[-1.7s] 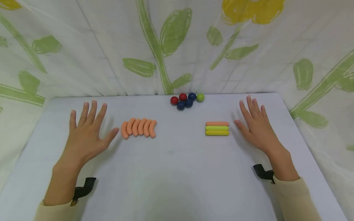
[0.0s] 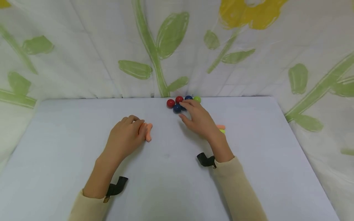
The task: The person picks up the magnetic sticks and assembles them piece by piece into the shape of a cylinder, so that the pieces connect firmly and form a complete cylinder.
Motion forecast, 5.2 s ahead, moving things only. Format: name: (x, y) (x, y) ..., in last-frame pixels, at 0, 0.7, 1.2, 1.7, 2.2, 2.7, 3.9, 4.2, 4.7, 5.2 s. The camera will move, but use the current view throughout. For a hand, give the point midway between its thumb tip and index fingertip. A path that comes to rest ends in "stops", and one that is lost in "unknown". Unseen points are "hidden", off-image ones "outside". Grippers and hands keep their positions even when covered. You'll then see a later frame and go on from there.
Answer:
dark blue magnetic ball: (177, 109) (178, 111) (178, 114) (178, 115) (177, 117) (176, 119) (169, 131) stops
curved peach magnetic stick: (148, 132) hidden hidden (157, 132) (159, 136) (161, 137) (160, 141) (161, 143) stops
left hand: (141, 129) (147, 135) (150, 133) (154, 134) (159, 135) (163, 134) (163, 137) stops
right hand: (177, 110) (173, 112) (174, 113) (174, 115) (172, 116) (171, 118) (166, 131) (166, 130) (181, 106) (181, 107)

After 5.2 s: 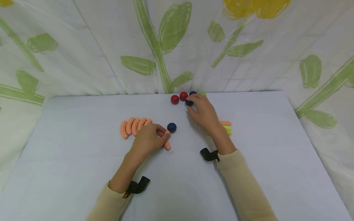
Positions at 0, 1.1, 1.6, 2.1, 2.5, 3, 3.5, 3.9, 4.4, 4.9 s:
dark blue magnetic ball: (172, 128) (172, 128) (172, 128) (172, 128) (172, 128) (170, 126) (168, 127) (166, 128) (165, 129) (163, 133)
dark blue magnetic ball: (189, 102) (188, 110) (184, 116) (183, 130) (185, 143) (182, 146) (183, 146) (184, 144) (186, 142) (187, 134)
curved peach magnetic stick: (166, 142) (166, 143) (166, 143) (168, 143) (169, 142) (171, 141) (171, 141) (172, 142) (172, 142) (174, 140)
left hand: (166, 134) (164, 136) (164, 137) (166, 136) (166, 135) (166, 135) (164, 132) (167, 124) (165, 127) (162, 133)
right hand: (185, 103) (183, 109) (180, 116) (180, 130) (181, 145) (178, 149) (179, 148) (181, 146) (180, 144) (184, 135)

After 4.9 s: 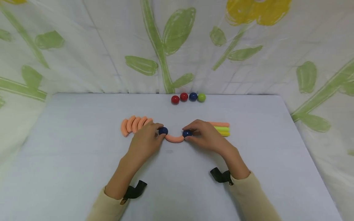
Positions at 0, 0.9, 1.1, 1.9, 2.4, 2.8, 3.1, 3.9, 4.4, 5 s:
dark blue magnetic ball: (163, 131) (162, 135) (162, 135) (163, 138) stops
curved peach magnetic stick: (148, 122) (148, 125) (148, 124) (152, 123) (154, 125) (157, 123) (157, 125) (160, 127) stops
left hand: (162, 132) (146, 121) (147, 122) (150, 123) (152, 128) (158, 122) (157, 118) (159, 121) stops

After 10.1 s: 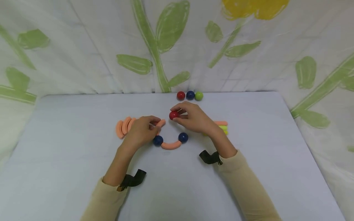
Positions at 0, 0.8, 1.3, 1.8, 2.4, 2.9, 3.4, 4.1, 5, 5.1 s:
dark blue magnetic ball: (158, 141) (158, 141) (158, 141) (158, 141) (158, 143) (160, 145) (164, 145) (167, 147) (172, 146) (173, 146)
dark blue magnetic ball: (183, 138) (183, 138) (183, 138) (182, 136) (183, 135) (183, 134) (182, 129) (181, 128) (179, 124) (179, 123)
red magnetic ball: (174, 115) (171, 121) (169, 120) (167, 120) (166, 121) (164, 122) (162, 122) (159, 124) (157, 127) (157, 127)
curved peach magnetic stick: (171, 146) (171, 146) (171, 146) (171, 146) (172, 146) (174, 146) (177, 144) (178, 143) (181, 136) (182, 136)
curved peach magnetic stick: (159, 126) (159, 127) (159, 127) (158, 127) (157, 129) (156, 131) (157, 134) (157, 140) (160, 143) (161, 143)
left hand: (160, 123) (160, 124) (158, 126) (157, 125) (156, 126) (154, 129) (153, 126) (159, 123) (158, 126) (158, 127)
right hand: (170, 117) (167, 121) (168, 120) (175, 127) (176, 134) (177, 135) (178, 131) (177, 128) (181, 130) (181, 133)

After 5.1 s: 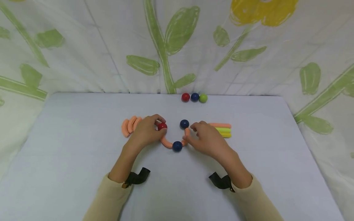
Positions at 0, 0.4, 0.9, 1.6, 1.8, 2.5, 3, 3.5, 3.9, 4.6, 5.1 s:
dark blue magnetic ball: (177, 146) (178, 146) (184, 144) (189, 140) (189, 139) (191, 137) stops
dark blue magnetic ball: (184, 124) (184, 124) (181, 121) (178, 120) (177, 120) stops
red magnetic ball: (162, 127) (162, 128) (162, 133) (164, 138) (165, 139) stops
curved peach magnetic stick: (186, 136) (187, 134) (188, 129) (187, 127) (187, 126) (187, 125) stops
curved peach magnetic stick: (165, 142) (166, 143) (169, 145) (175, 147) (176, 146) (179, 146) stops
curved peach magnetic stick: (142, 119) (142, 119) (142, 119) (142, 123) (142, 125) (151, 125) (157, 122) (161, 124) (162, 127) (165, 127) (166, 126)
left hand: (163, 127) (162, 128) (162, 132) (148, 124) (141, 118) (151, 124) (157, 121) (162, 121) (163, 123) (164, 122) (166, 123)
right hand: (185, 133) (176, 146) (180, 145) (183, 138) (185, 136) stops

